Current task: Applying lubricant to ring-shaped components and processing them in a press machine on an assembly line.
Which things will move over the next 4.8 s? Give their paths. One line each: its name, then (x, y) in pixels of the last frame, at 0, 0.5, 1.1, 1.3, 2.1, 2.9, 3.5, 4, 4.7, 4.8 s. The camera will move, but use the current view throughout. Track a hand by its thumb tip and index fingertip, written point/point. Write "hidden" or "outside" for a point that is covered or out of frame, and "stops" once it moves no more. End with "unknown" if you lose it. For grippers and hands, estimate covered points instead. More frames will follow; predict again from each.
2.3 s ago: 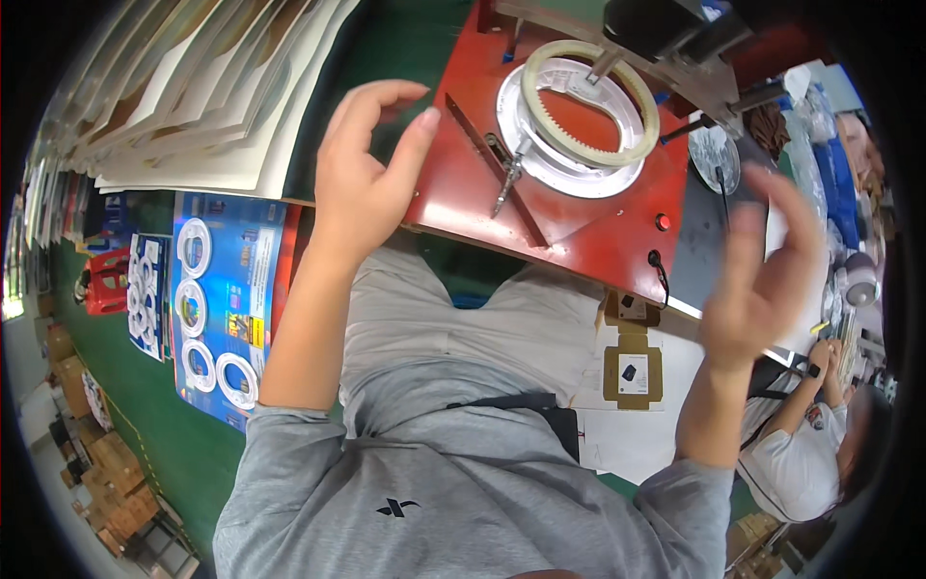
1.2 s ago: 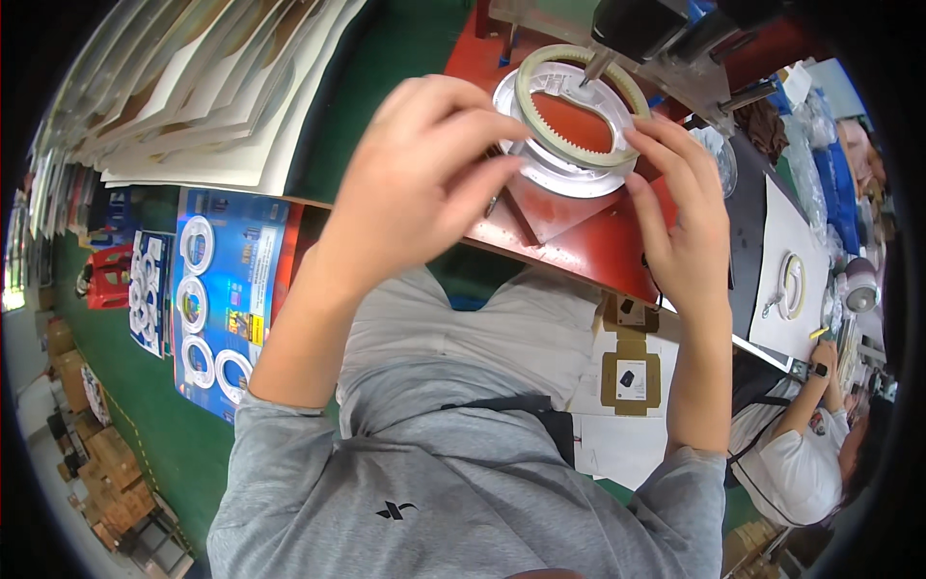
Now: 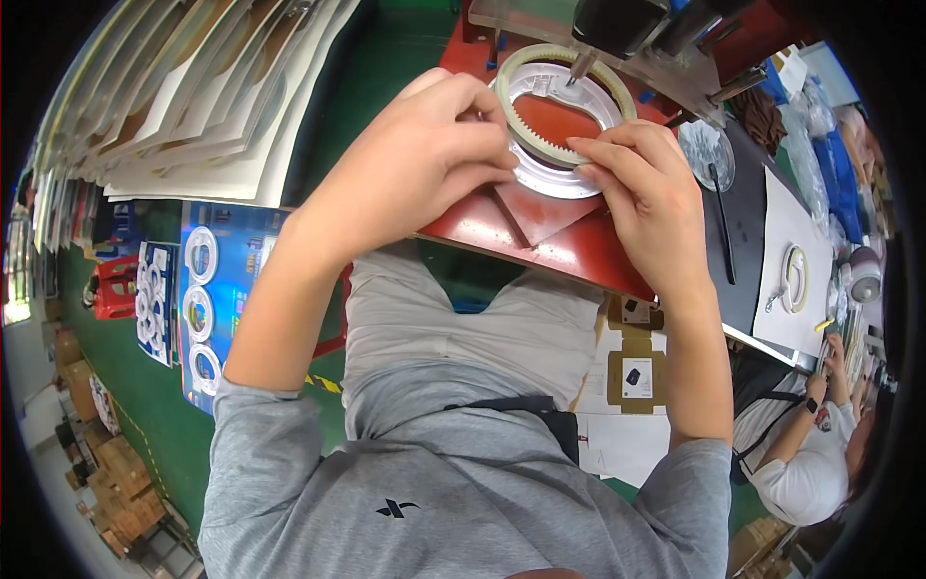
yellowish toothed ring with strap and clasp: (564, 104) (566, 108) (557, 125) (556, 125) (544, 128) (563, 129) (547, 125) (577, 200) (798, 272) (795, 259)
white plastic ring housing: (558, 130) (558, 130) (558, 130) (558, 130) (545, 133) (564, 131) (546, 126) (575, 199) (793, 269) (790, 256)
left hand: (498, 172)/(505, 157) (496, 187)/(512, 160) (486, 179)/(491, 145) (493, 145)/(485, 126) (503, 98)/(515, 84) (521, 97)/(505, 66) (503, 106)/(476, 95) (480, 213)/(507, 190) (525, 360)/(523, 355) (513, 354)/(510, 349)
right hand: (590, 172)/(584, 147) (592, 174)/(588, 149) (561, 185)/(559, 162) (559, 186)/(561, 166) (572, 122)/(591, 72) unknown

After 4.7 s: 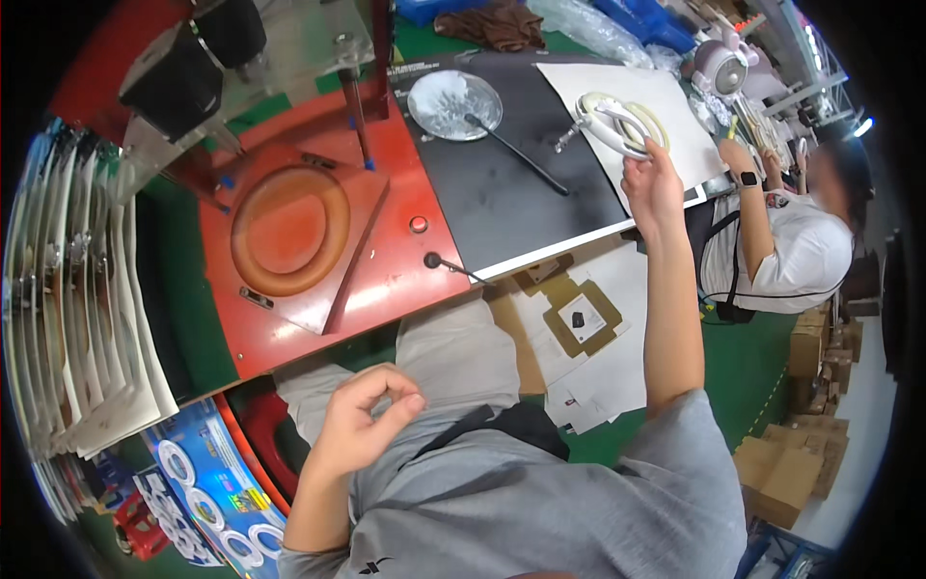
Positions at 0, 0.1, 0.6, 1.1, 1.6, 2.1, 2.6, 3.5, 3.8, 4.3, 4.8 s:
yellowish toothed ring with strap and clasp: (625, 126) (622, 116) (599, 100) (576, 85) stops
white plastic ring housing: (619, 129) (616, 117) (596, 102) (575, 87) stops
white plastic ring housing: (268, 541) (268, 541) (268, 541) (268, 541) (283, 540) (247, 328) (271, 245) (290, 227) stops
yellowish toothed ring with strap and clasp: hidden hidden hidden hidden hidden hidden hidden (109, 529) (286, 461) (342, 408) (403, 372)
left hand: (416, 401)/(414, 397) (410, 401)/(406, 398) (275, 423)/(279, 428) (243, 494)/(229, 508) (256, 510)/(266, 514) (274, 384)/(261, 347) (291, 307)/(272, 263) (128, 553)/outside (296, 466)/(266, 479) (295, 386)/(322, 409) (347, 401)/(348, 381)
right hand: (651, 139)/(634, 146) (634, 119)/(621, 127) (617, 114)/(598, 111) (469, 389)/(455, 394) (401, 401)/(397, 404) (403, 409)/(396, 410) (401, 405)/(395, 406) (352, 452)/(348, 448) (388, 500)/(384, 498) (358, 438)/(370, 448) (455, 307)/(481, 366)

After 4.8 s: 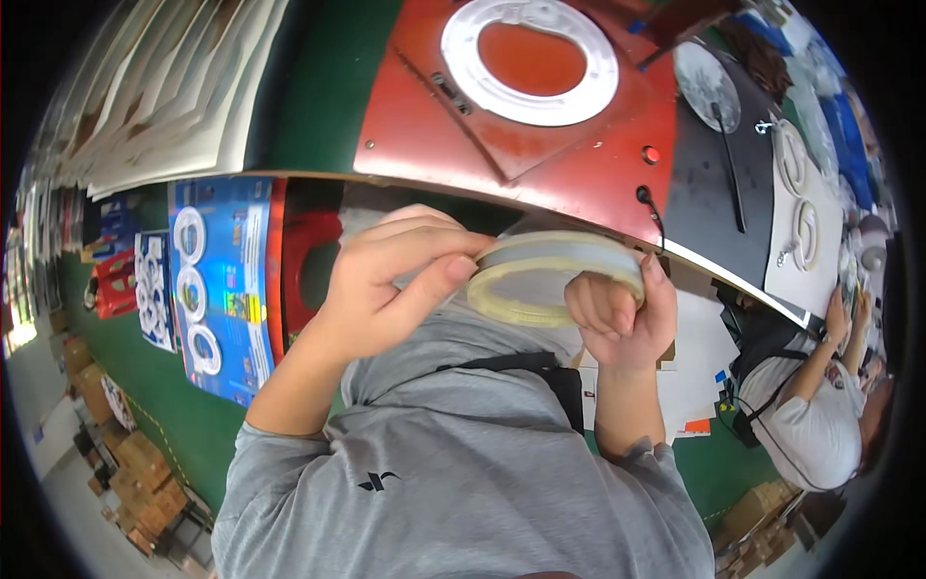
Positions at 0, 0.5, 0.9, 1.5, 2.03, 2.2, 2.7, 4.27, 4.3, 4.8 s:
yellowish toothed ring with strap and clasp: (557, 278) (604, 265) (624, 263) (601, 251) (553, 213) (549, 214) (540, 267) (564, 301) (558, 296) (466, 222)
black lubricant brush: (731, 168) (731, 168) (731, 168) (731, 168) (738, 132) (729, 116) (741, 153) (710, 302) (736, 256) (724, 158)
left hand: (472, 267)/(487, 248) (492, 283)/(500, 230) (523, 292)/(541, 222) (488, 257)/(502, 218) (471, 222)/(479, 181) (469, 220)/(479, 180) (441, 241)/(464, 193) (465, 323)/(522, 293) (459, 314)/(516, 278) (353, 204)/(364, 142)
right hand: (651, 256)/(623, 324) (706, 241)/(670, 324) (719, 245)/(685, 324) (715, 242)/(656, 273) (740, 155)/(747, 158) (738, 136)/(745, 138) (753, 176)/(751, 170) (785, 301)/(771, 274) (797, 292)/(780, 268) (737, 183)/(747, 176)

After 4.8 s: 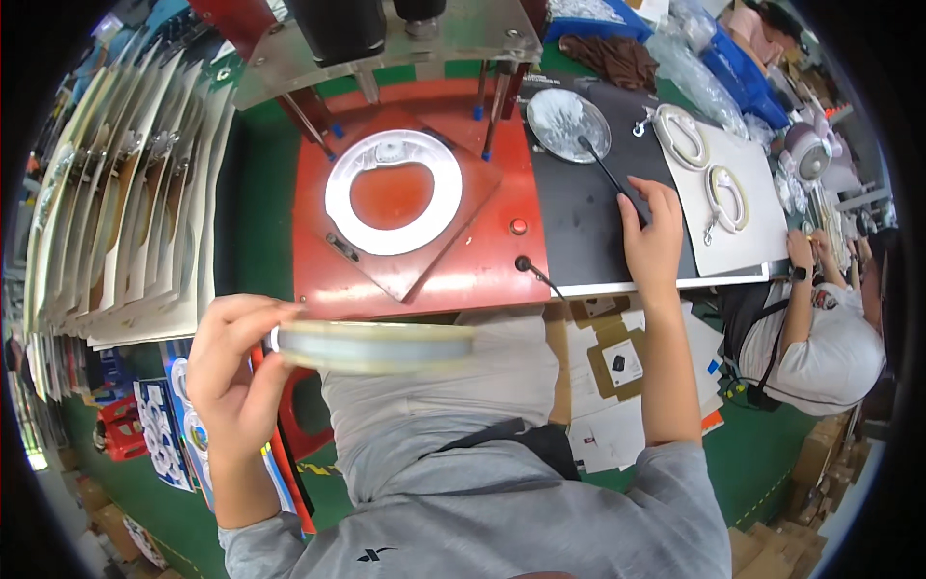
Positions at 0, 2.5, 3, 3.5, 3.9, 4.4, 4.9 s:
yellowish toothed ring with strap and clasp: (373, 345) (390, 163) stops
left hand: (293, 352)/(285, 310) (424, 195)/(397, 170) (299, 233)/(294, 216) (300, 259)/(294, 245) (362, 233)/(343, 167) (351, 231)/(331, 193) (361, 220)/(341, 165)

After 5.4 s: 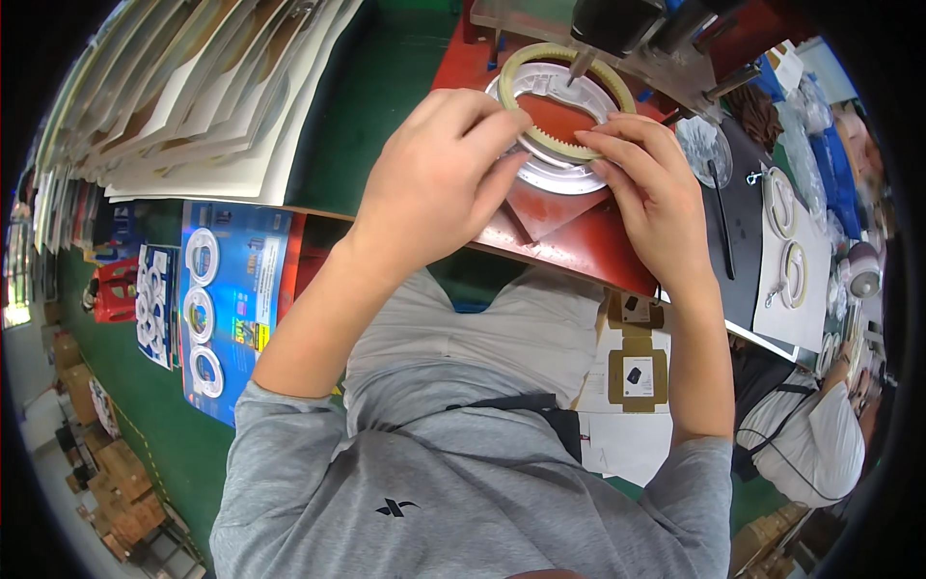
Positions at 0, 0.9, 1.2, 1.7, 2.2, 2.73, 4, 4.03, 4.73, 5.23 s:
yellowish toothed ring with strap and clasp: (566, 103) (566, 101) (560, 105) (565, 102) (566, 105) (567, 119) (562, 121) (562, 122) (557, 123) (558, 129)
left hand: (517, 154)/(520, 120) (502, 148)/(509, 133) (498, 160)/(505, 144) (498, 157)/(501, 143) (483, 179)/(508, 159) (480, 179)/(504, 150) (504, 105)/(505, 85) (505, 105)/(505, 85) (507, 102)/(506, 84) (509, 100)/(509, 79)
right hand: (602, 166)/(592, 138) (596, 165)/(590, 140) (587, 168)/(585, 144) (585, 164)/(585, 141) (588, 169)/(587, 143) (565, 185)/(567, 162) (590, 141)/(634, 96) (605, 129)/(639, 94) (619, 98)/(611, 79) (621, 111)/(599, 76)

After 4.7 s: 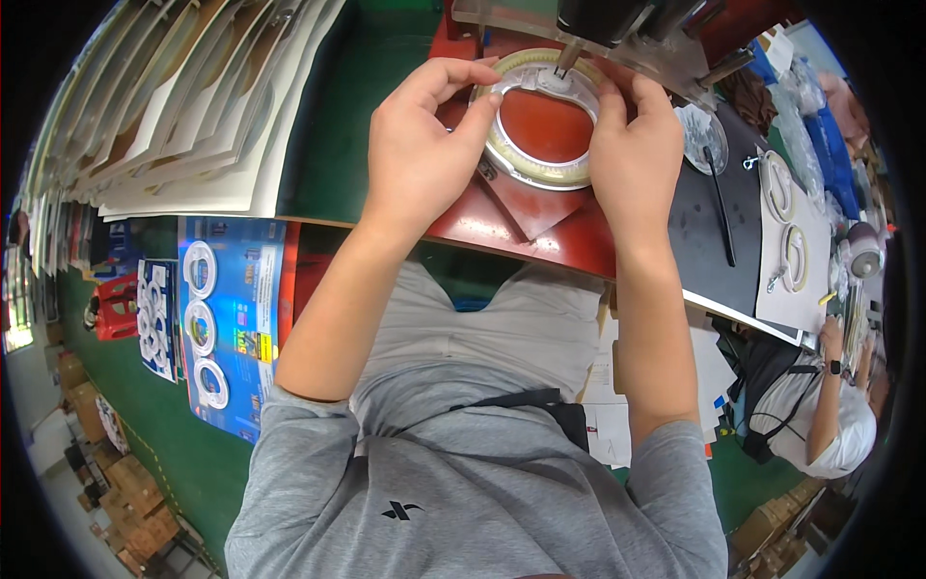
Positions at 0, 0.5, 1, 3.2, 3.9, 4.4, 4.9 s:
white plastic ring housing: (546, 123) (547, 127) (547, 129) (563, 263) (765, 312) (789, 326) hidden
yellowish toothed ring with strap and clasp: (547, 117) (547, 123) (547, 125) (569, 287) (773, 313) (792, 326) hidden
left hand: (495, 99)/(492, 80) (497, 97)/(496, 76) (495, 98)/(498, 78) (496, 354)/(501, 293) (588, 377)/(602, 365) (510, 335)/(516, 329) (396, 290)/(399, 292)

